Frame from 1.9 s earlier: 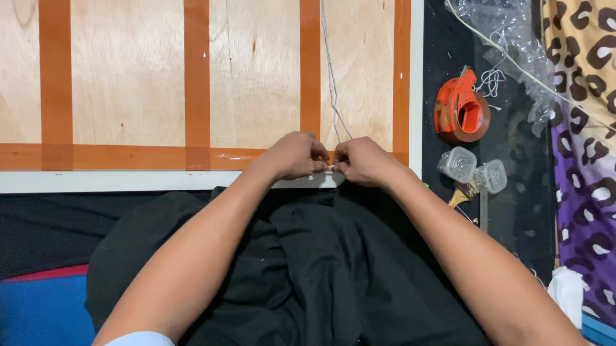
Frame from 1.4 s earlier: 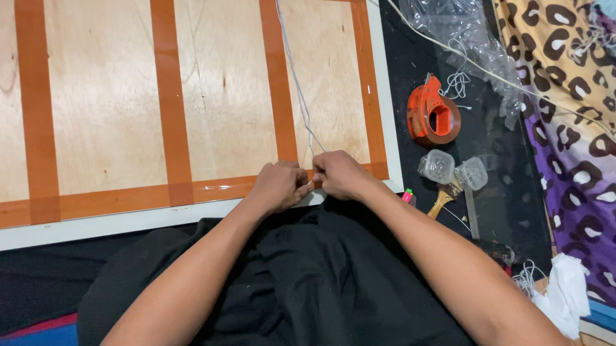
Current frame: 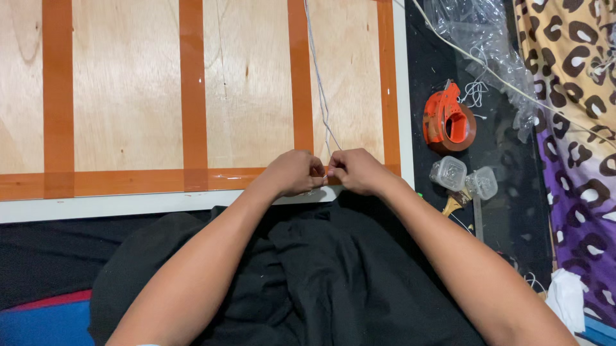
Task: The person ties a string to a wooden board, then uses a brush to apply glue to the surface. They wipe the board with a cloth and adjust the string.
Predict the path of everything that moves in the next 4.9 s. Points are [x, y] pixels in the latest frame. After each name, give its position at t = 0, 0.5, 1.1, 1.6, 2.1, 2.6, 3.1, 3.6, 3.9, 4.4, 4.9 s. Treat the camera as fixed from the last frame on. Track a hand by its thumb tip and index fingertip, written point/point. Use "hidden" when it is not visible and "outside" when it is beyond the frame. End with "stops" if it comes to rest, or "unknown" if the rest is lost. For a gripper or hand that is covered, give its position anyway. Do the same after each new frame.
white hanging string: [323, 108] [324, 108] [322, 108] [320, 109] [322, 108] [325, 105] [320, 101] [317, 95] [321, 85] [408, 70] [418, 70]
left hand: [322, 182]/[316, 177] [324, 184]/[317, 181] [299, 183]/[300, 182] [304, 180]/[303, 178] [306, 185]/[300, 181] [308, 183]/[307, 179] [322, 182]/[317, 178] [331, 180]/[328, 173] [340, 175]/[335, 170] [339, 172]/[339, 154] [334, 169]/[338, 150]
right hand: [332, 172]/[334, 172] [328, 178]/[335, 176] [330, 175]/[339, 173] [320, 190]/[319, 180] [318, 183]/[326, 184] [324, 185]/[331, 184] [337, 171]/[341, 169] [324, 124]/[339, 116] [326, 102]/[331, 103] [412, 62]/[413, 61] [417, 69]/[420, 69]

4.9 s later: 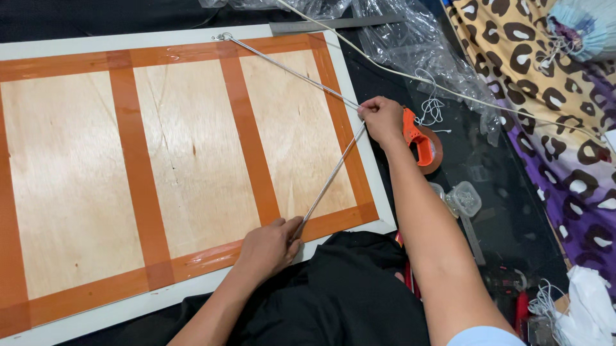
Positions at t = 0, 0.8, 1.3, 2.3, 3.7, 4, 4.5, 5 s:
white hanging string: [360, 113] [342, 122] stops
paintbrush with red-tipped handle: [440, 231] [440, 231] [440, 231] [494, 243] [409, 267] [409, 268] [435, 225] [391, 191]
left hand: [299, 241]/[299, 218] [313, 255]/[289, 208] [309, 259]/[289, 211] [280, 289]/[277, 245] [269, 276]/[265, 245] [270, 273]/[267, 244] [263, 250]/[253, 229] [273, 258]/[259, 230]
right hand: [360, 110]/[364, 109] [457, 204]/[457, 190] [519, 300]/[521, 290] [535, 290]/[525, 255] [505, 269]/[511, 262] [422, 282]/[428, 261] [436, 232]/[435, 223] [385, 197]/[386, 199]

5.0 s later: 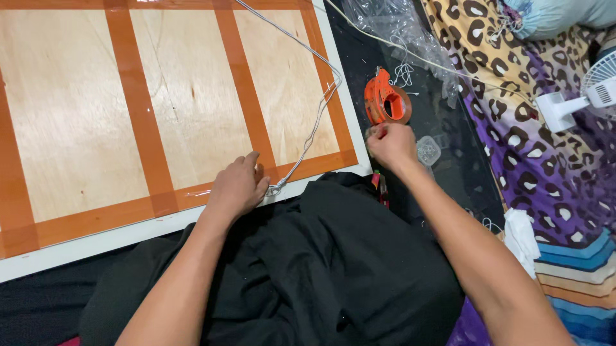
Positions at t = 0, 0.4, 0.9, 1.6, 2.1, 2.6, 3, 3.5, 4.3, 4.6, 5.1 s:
paintbrush with red-tipped handle: [373, 135] [347, 141] [357, 128] [111, 180] [12, 206] outside outside outside [119, 182] [245, 113] [256, 128]
left hand: [266, 179]/[254, 155] [266, 184]/[257, 162] [196, 161]/[169, 127] outside outside outside outside outside outside outside [175, 113]/[137, 79]
right hand: [369, 133]/[370, 137] [347, 137]/[343, 134] [345, 133]/[350, 131] [62, 189]/[99, 190] outside outside outside outside [78, 200]/[86, 190] [228, 117]/[232, 109] [254, 134]/[250, 124]

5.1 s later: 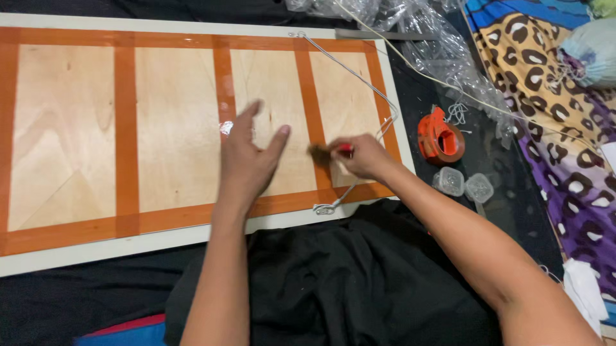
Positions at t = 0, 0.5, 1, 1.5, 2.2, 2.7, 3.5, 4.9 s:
paintbrush with red-tipped handle: [329, 153] [422, 137] [430, 177] [420, 170] [420, 158] [386, 142] [374, 169] [151, 97]
left hand: [284, 132]/[257, 106] [351, 192]/[339, 172] [344, 177]/[330, 157] [350, 186]/[337, 159] [354, 199]/[336, 164] [345, 175]/[323, 137] outside outside/[147, 343]
right hand: [333, 156]/[329, 148] [427, 137]/[425, 134] [419, 148]/[419, 154] [407, 186]/[421, 182] [419, 134]/[428, 147] [388, 135]/[388, 137] [380, 183]/[377, 161] [93, 82]/[118, 71]

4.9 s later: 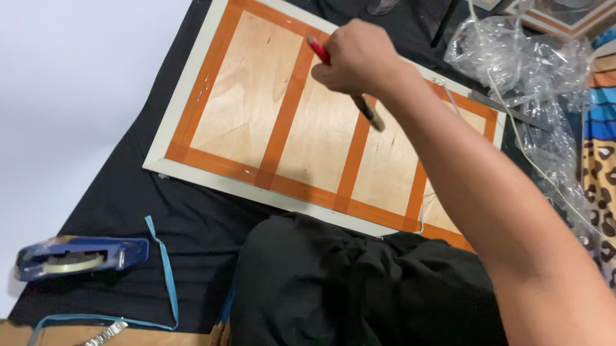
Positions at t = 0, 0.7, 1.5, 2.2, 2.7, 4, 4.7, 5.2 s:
paintbrush with red-tipped handle: [354, 94] [409, 110] [331, 108] [296, 122] [206, 107] [212, 150] stops
left hand: [233, 279]/[220, 265] [173, 253]/[162, 254] [379, 179]/[363, 144] [270, 161]/[238, 143] [237, 193]/[186, 192] [212, 199]/[156, 193] [325, 183]/[309, 159] [364, 204]/[347, 180]
right hand: [328, 67]/[346, 67] [420, 99]/[419, 107] [343, 100]/[337, 101] [301, 110]/[301, 113] [203, 97]/[203, 99] [230, 191]/[227, 172] [346, 176]/[344, 166] [507, 325]/[503, 317]

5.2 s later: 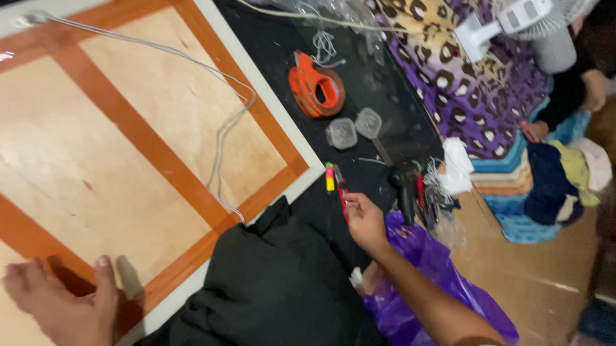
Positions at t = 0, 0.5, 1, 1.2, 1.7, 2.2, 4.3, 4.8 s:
small crumpled white cloth: [357, 278] [366, 294] [242, 168] outside outside outside outside outside
left hand: [103, 262]/[34, 266] [140, 231]/[84, 225] outside outside outside outside outside outside
right hand: [349, 203]/[344, 197] [360, 277]/[365, 270] [258, 159]/[263, 156] outside outside outside unknown

